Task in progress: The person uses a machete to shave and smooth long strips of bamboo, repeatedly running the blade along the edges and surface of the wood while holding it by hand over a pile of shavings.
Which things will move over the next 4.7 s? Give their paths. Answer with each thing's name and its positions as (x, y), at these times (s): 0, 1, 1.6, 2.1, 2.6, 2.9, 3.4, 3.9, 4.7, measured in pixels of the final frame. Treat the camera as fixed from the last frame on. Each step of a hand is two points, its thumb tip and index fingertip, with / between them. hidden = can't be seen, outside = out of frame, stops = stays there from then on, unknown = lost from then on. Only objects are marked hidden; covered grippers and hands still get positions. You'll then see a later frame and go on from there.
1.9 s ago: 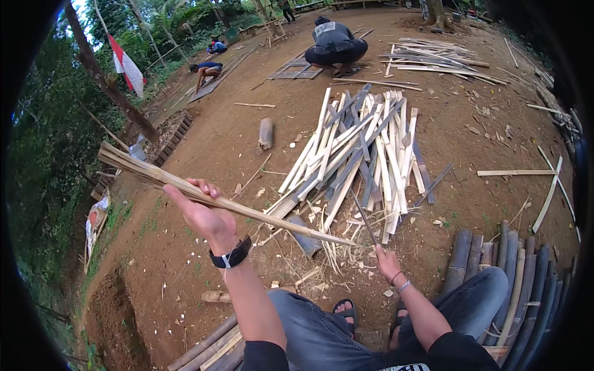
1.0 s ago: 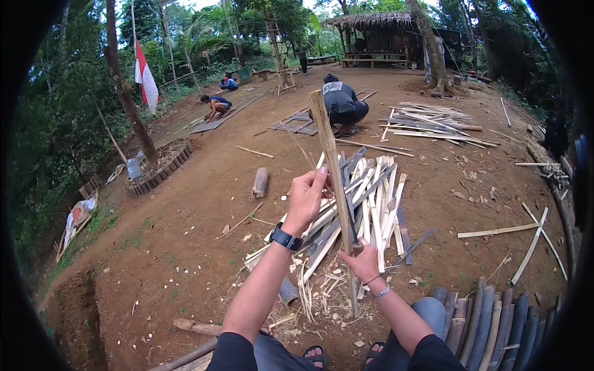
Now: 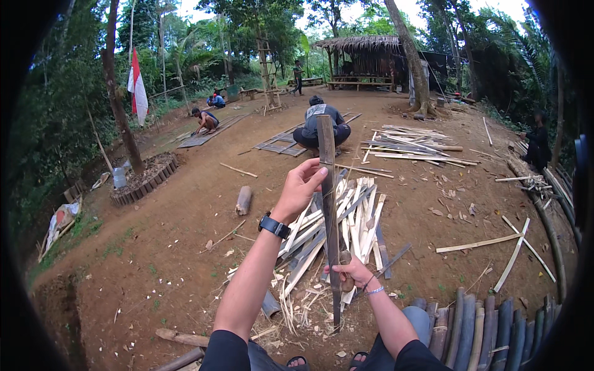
long bamboo strip: (330, 215) (297, 208) (304, 212) (355, 257) (361, 260) (359, 261) (368, 259) (357, 258) (357, 259)
machete with wooden handle: (342, 237) (332, 229) (370, 213) (390, 280) (359, 301) (368, 297) (376, 290) (352, 284) (367, 281)
left hand: (325, 170)/(324, 162) (277, 148)/(274, 142) (275, 200)/(269, 182) (332, 265)/(333, 255) (336, 267)/(337, 259) (332, 269)/(333, 261) (343, 260)/(341, 257) (327, 255)/(325, 256) (332, 258)/(329, 259)
right hand: (333, 267)/(331, 262) (320, 265)/(327, 266) (360, 250)/(375, 247) (389, 320)/(399, 325) (359, 341)/(369, 346) (369, 333)/(381, 339) (375, 319)/(381, 322) (355, 313)/(361, 317) (367, 309)/(373, 314)

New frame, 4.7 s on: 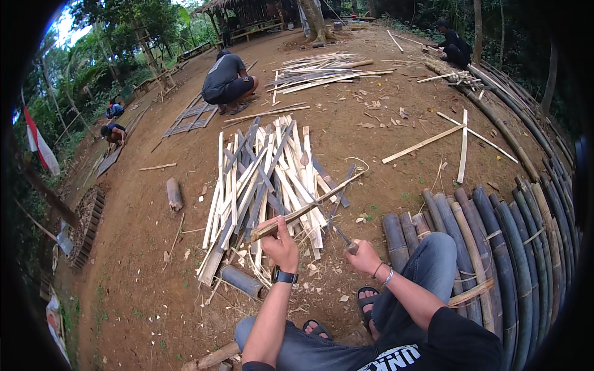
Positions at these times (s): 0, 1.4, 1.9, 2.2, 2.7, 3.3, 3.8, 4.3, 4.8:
long bamboo strip: (309, 208) (268, 219) (267, 224) (243, 246) (225, 252) (246, 241) (291, 192) (240, 161) (217, 226)
machete with wooden handle: (329, 223) (256, 186) (305, 228) (326, 204) (343, 189) (340, 165) (366, 126) (233, 140) (194, 212)
left hand: (281, 218)/(279, 220) (232, 220)/(230, 224) (211, 229)/(221, 231) (153, 254)/(176, 261) (128, 309)/(145, 313) (152, 329)/(167, 326) (215, 294)/(223, 287) (244, 220)/(220, 198) (220, 232)/(227, 222)
right hand: (344, 251)/(353, 252) (294, 209)/(298, 199) (328, 262)/(337, 257) (328, 247)/(339, 242) (334, 209)/(338, 221) (320, 181)/(320, 184) (338, 138)/(347, 142) (255, 184)/(261, 168) (236, 241)/(237, 219)

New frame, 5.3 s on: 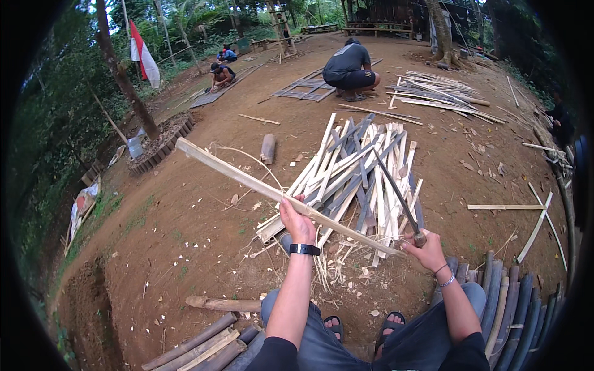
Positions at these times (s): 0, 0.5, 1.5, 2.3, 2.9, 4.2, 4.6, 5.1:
long bamboo strip: (288, 199) (318, 181) (356, 163) (359, 160) (368, 150) (328, 191) (341, 190) (332, 193)
machete with wooden handle: (401, 199) (379, 198) (397, 185) (400, 190) (407, 182) (419, 135) (335, 52) (354, 30)
left hand: (282, 201)/(291, 198) (342, 206)/(348, 203) (333, 166)/(271, 136) (354, 125)/(342, 143) (293, 166)/(270, 145) (339, 198)/(345, 191) (354, 205)/(361, 202) (335, 194)/(347, 200)
right hand: (405, 247)/(411, 241) (375, 241)/(383, 228) (388, 229)/(398, 223) (388, 227)/(399, 222) (394, 222)/(402, 217) (393, 201)/(397, 193) (354, 129)/(364, 127) (377, 113)/(387, 104)

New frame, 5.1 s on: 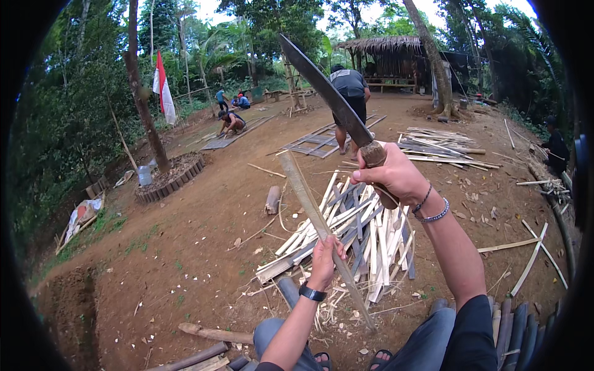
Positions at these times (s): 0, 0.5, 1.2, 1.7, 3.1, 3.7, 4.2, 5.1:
long bamboo strip: (325, 237) (291, 247) (320, 256) (320, 265) (327, 267) (325, 263) (328, 264) (329, 259)
machete with wooden handle: (343, 116) (416, 179) (362, 287) (370, 300) (380, 302) (392, 308) (397, 307) (393, 304)
left hand: (327, 237)/(337, 243) (277, 236)/(290, 241) (302, 248)/(317, 251) (294, 245)/(303, 261) (291, 238)/(295, 253) (292, 236)/(297, 250) (293, 235)/(298, 249) (310, 242)/(309, 256)
right hand: (355, 176)/(363, 169) (418, 215)/(425, 214) (360, 308)/(366, 311) (365, 322)/(369, 327) (372, 324)/(373, 325) (381, 328)/(382, 330) (383, 327)/(383, 328) (379, 322)/(380, 326)

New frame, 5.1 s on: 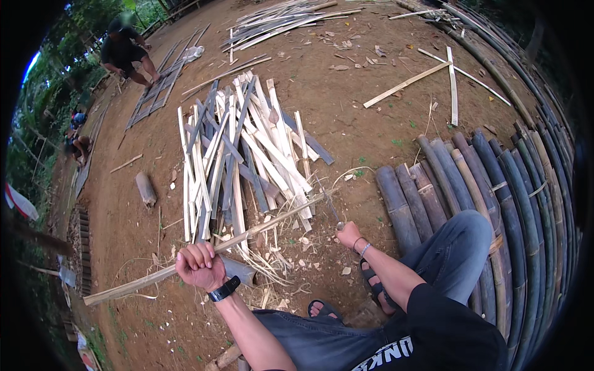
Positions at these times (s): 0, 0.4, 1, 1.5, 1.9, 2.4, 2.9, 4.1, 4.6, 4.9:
long bamboo strip: (213, 249) (211, 252) (214, 249) (217, 246) (213, 247) (214, 244) (221, 247) (224, 240) (224, 240) (219, 246)
machete with wooden handle: (332, 207) (315, 220) (320, 216) (322, 217) (329, 195) (317, 212) (332, 167) (327, 148) (344, 191) (332, 214)
left hand: (174, 252)/(191, 267) (179, 256)/(194, 270) (179, 257)/(193, 270) (178, 256)/(192, 268) (173, 254)/(186, 266) (172, 251)/(186, 265) (173, 261)/(189, 274) (186, 245)/(202, 260) (170, 248)/(185, 261) (158, 259)/(174, 256)
right hand: (334, 235)/(338, 237) (330, 243)/(334, 243) (332, 241)/(337, 245) (333, 241)/(337, 245) (332, 230)/(340, 232) (326, 243)/(333, 245) (315, 194)/(326, 195) (319, 184)/(323, 185) (342, 219)/(355, 223) (338, 233)/(348, 241)

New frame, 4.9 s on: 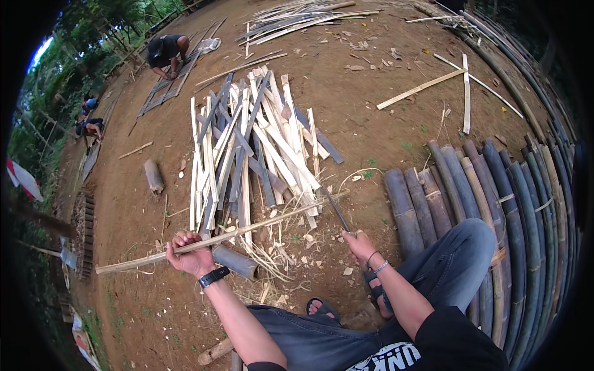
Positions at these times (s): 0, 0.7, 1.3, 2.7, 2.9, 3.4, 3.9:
long bamboo strip: (223, 237) (220, 253) (180, 215) (305, 104) (310, 107) (321, 97) (341, 92)
machete with wooden handle: (339, 212) (347, 195) (278, 174) (327, 99) (331, 93) (349, 89) (357, 90)
left hand: (161, 245)/(177, 242) (159, 276)/(183, 256) (120, 226)/(162, 208) (275, 31)/(252, 19) (301, 55)/(268, 21) (276, 11)/(283, 13) outside
right hand: (344, 232)/(353, 241) (331, 201)/(335, 212) (288, 221)/(295, 205) (306, 146)/(322, 141) (307, 142)/(324, 140) (325, 132)/(339, 130) (345, 124)/(354, 123)

